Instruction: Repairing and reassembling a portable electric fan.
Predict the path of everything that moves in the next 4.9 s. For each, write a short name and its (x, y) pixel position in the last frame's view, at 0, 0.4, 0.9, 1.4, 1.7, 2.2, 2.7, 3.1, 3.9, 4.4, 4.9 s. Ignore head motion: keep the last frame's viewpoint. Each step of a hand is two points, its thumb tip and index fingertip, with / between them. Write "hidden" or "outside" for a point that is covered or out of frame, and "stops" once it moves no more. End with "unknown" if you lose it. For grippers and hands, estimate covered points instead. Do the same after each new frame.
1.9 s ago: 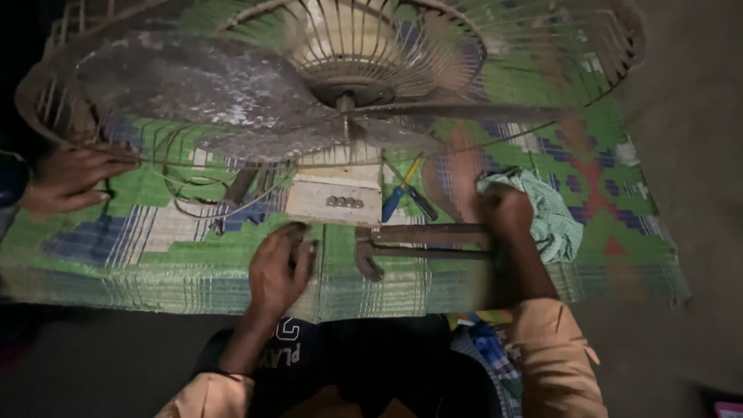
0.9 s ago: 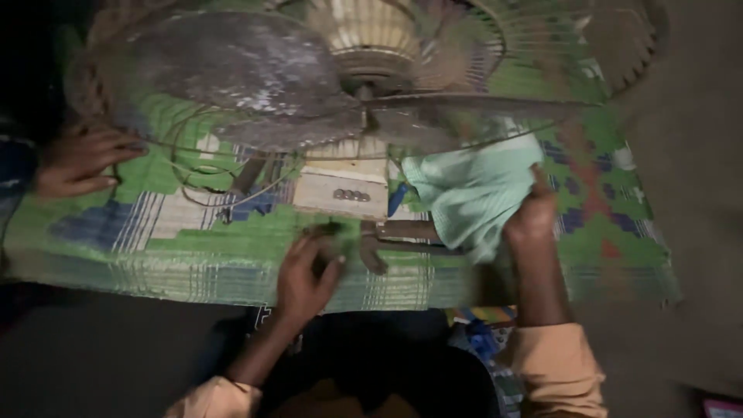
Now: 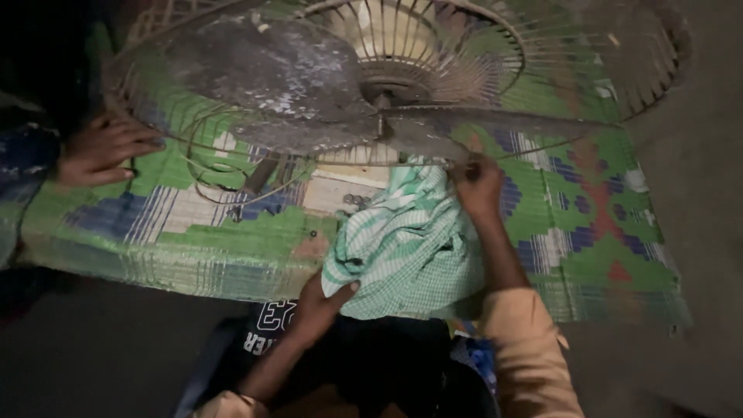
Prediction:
green checked cloth: (406, 250) (461, 226) (643, 177) (542, 201) (514, 192) (503, 199) (518, 194) (492, 186) (474, 191) (478, 194) (490, 195)
left hand: (357, 287)/(355, 264) (455, 324)/(456, 273) (436, 332)/(434, 289) (307, 198)/(296, 176) (314, 202)/(302, 180) (321, 209)/(310, 183) (323, 206)/(312, 181) (325, 207)/(315, 182) (306, 203)/(287, 167) (304, 204)/(290, 171) (305, 202)/(295, 173)
right hand: (456, 163)/(461, 162) (528, 160)/(534, 163) (610, 157)/(619, 153) (451, 192)/(458, 186) (395, 186)/(385, 178) (379, 188)/(354, 184) (449, 194)/(443, 187) (387, 188)/(374, 172) (345, 199)/(335, 183) (333, 194)/(316, 180) (374, 194)/(356, 178)

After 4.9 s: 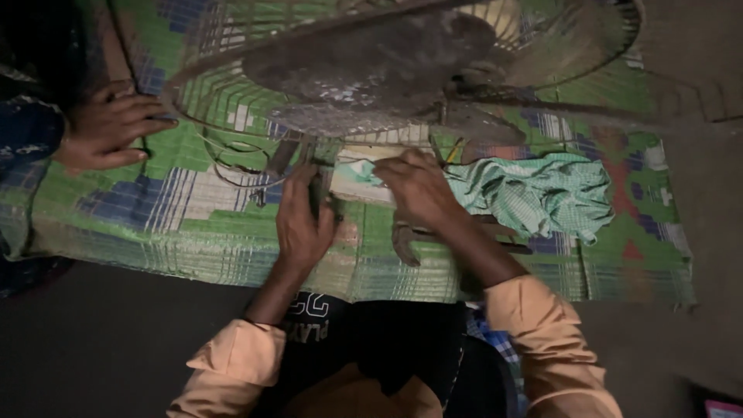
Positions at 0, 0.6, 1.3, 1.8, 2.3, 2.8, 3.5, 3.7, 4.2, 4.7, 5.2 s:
green checked cloth: (522, 195) (557, 193) (532, 192) (549, 197) (533, 196) (540, 197) (532, 193) (531, 195) (528, 197) (536, 193) (538, 193)
left hand: (324, 198)/(313, 168) (323, 199)/(314, 169) (326, 202)/(326, 178) (326, 200)/(327, 179) (327, 203)/(325, 181) (327, 205)/(324, 183) (389, 223)/(394, 215) (379, 222)/(379, 219) (391, 233)/(393, 229) (401, 161)/(400, 159) (402, 165)/(398, 163)
right hand: (394, 187)/(376, 170) (485, 181)/(474, 167) (393, 217)/(381, 206) (471, 188)/(467, 175) (374, 187)/(361, 179) (437, 192)/(437, 184) (425, 233)/(419, 218) (427, 242)/(427, 223) (388, 249)/(390, 219) (396, 192)/(405, 180) (404, 185)/(413, 177)

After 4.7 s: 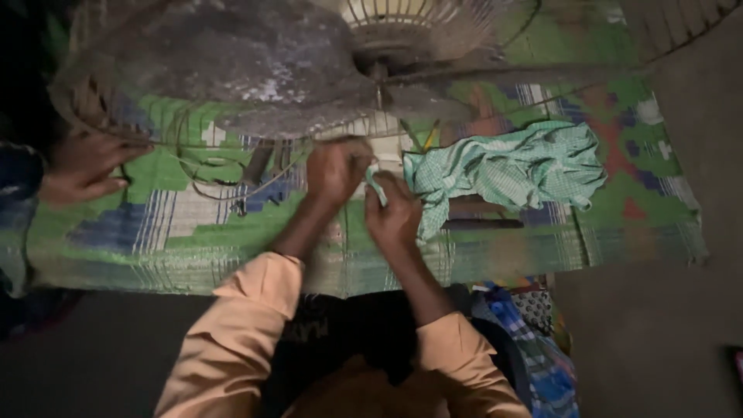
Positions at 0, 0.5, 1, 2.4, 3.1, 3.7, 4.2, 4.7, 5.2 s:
left hand: (371, 157)/(370, 155) (372, 161)/(368, 159) (358, 163)/(358, 163) (324, 195)/(327, 179) (344, 180)/(357, 169) (351, 173)/(355, 169) (324, 170)/(333, 161) (321, 184)/(323, 169) (288, 179)/(299, 166)
right hand: (370, 187)/(377, 175) (377, 180)/(385, 171) (362, 189)/(364, 185) (377, 164)/(376, 161) (359, 184)/(358, 181) (358, 204)/(356, 183) (400, 206)/(398, 198) (372, 185)/(362, 166) (415, 187)/(413, 176)

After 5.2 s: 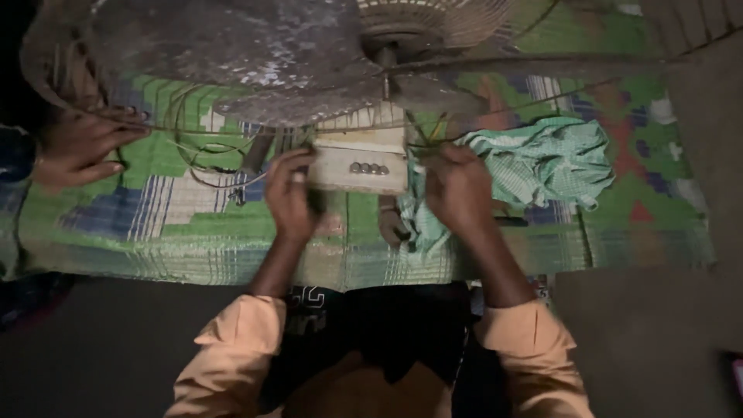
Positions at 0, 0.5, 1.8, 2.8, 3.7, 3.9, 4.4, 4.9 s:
green checked cloth: (525, 166) (506, 173) (522, 165) (526, 171) (532, 166) (536, 169) (520, 172) (493, 173)
left hand: (301, 173)/(312, 160) (268, 171)/(281, 159) (302, 173)/(295, 157) (304, 176)/(301, 164) (367, 168)/(361, 145) (390, 122)/(374, 102) (343, 125)/(335, 117) (341, 131)/(335, 129)
right hand: (427, 184)/(425, 173) (320, 171)/(304, 158) (370, 187)/(364, 160) (465, 167)/(489, 167) (440, 133)/(435, 124) (440, 139)/(442, 125) (413, 143)/(414, 130) (372, 142)/(373, 131)

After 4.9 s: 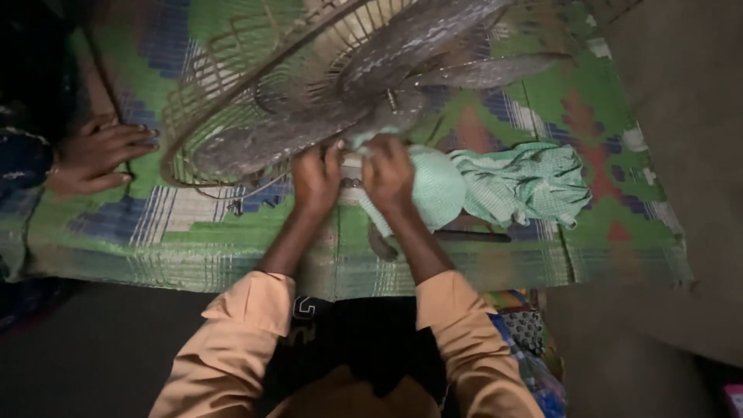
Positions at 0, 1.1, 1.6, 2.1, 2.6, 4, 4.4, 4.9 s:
green checked cloth: (482, 186) (466, 186) (497, 191) (562, 171) (513, 178) (516, 190) stops
electric table fan with metal blades and wire guard: (377, 79) (366, 80) (376, 82) (365, 80) (365, 80) (364, 77) stops
left hand: (337, 144)/(332, 143) (326, 150)/(320, 145) (327, 175)/(314, 144) (188, 261)/(174, 249) (273, 206)/(235, 179) (303, 130)/(200, 86) (305, 138)/(170, 113) (320, 149)/(202, 110)
right hand: (367, 156)/(368, 145) (331, 145)/(332, 126) (433, 128)/(431, 120) (607, 144)/(618, 134) (445, 125)/(437, 114) (435, 98)/(461, 82) (439, 110)/(448, 115) (443, 100)/(454, 104)

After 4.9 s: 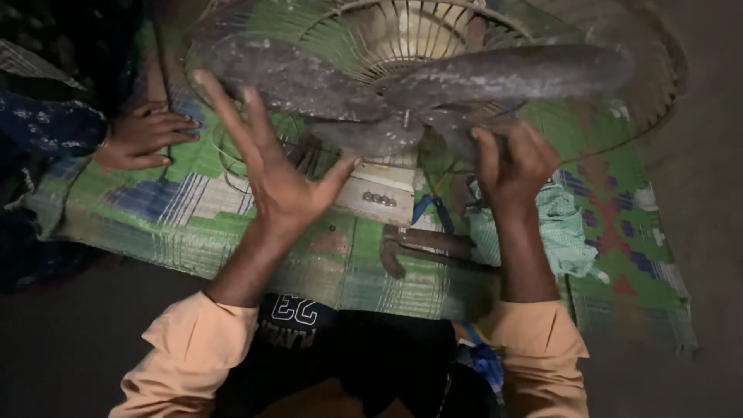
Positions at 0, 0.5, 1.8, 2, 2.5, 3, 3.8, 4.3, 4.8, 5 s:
electric table fan with metal blades and wire guard: (404, 95) (416, 97) (405, 95) (394, 89) (394, 89) (372, 89) (366, 88) (355, 73) (382, 92) (428, 107)
left hand: (352, 159)/(246, 109) (371, 246)/(267, 215) (342, 225)/(272, 191) (333, 215)/(304, 182) (394, 205)/(366, 163) (396, 135)/(353, 108) (419, 127)/(397, 117) (420, 114)/(392, 113) (420, 155)/(390, 132) (378, 198)/(348, 163)
right hand: (481, 127)/(492, 132) (501, 111)/(511, 107) (468, 144)/(476, 133) (477, 145)/(533, 139) (521, 122)/(538, 98) (503, 170)/(485, 175) (452, 146)/(512, 146) (447, 137)/(512, 146) (461, 153)/(512, 150) (487, 174)/(531, 170)

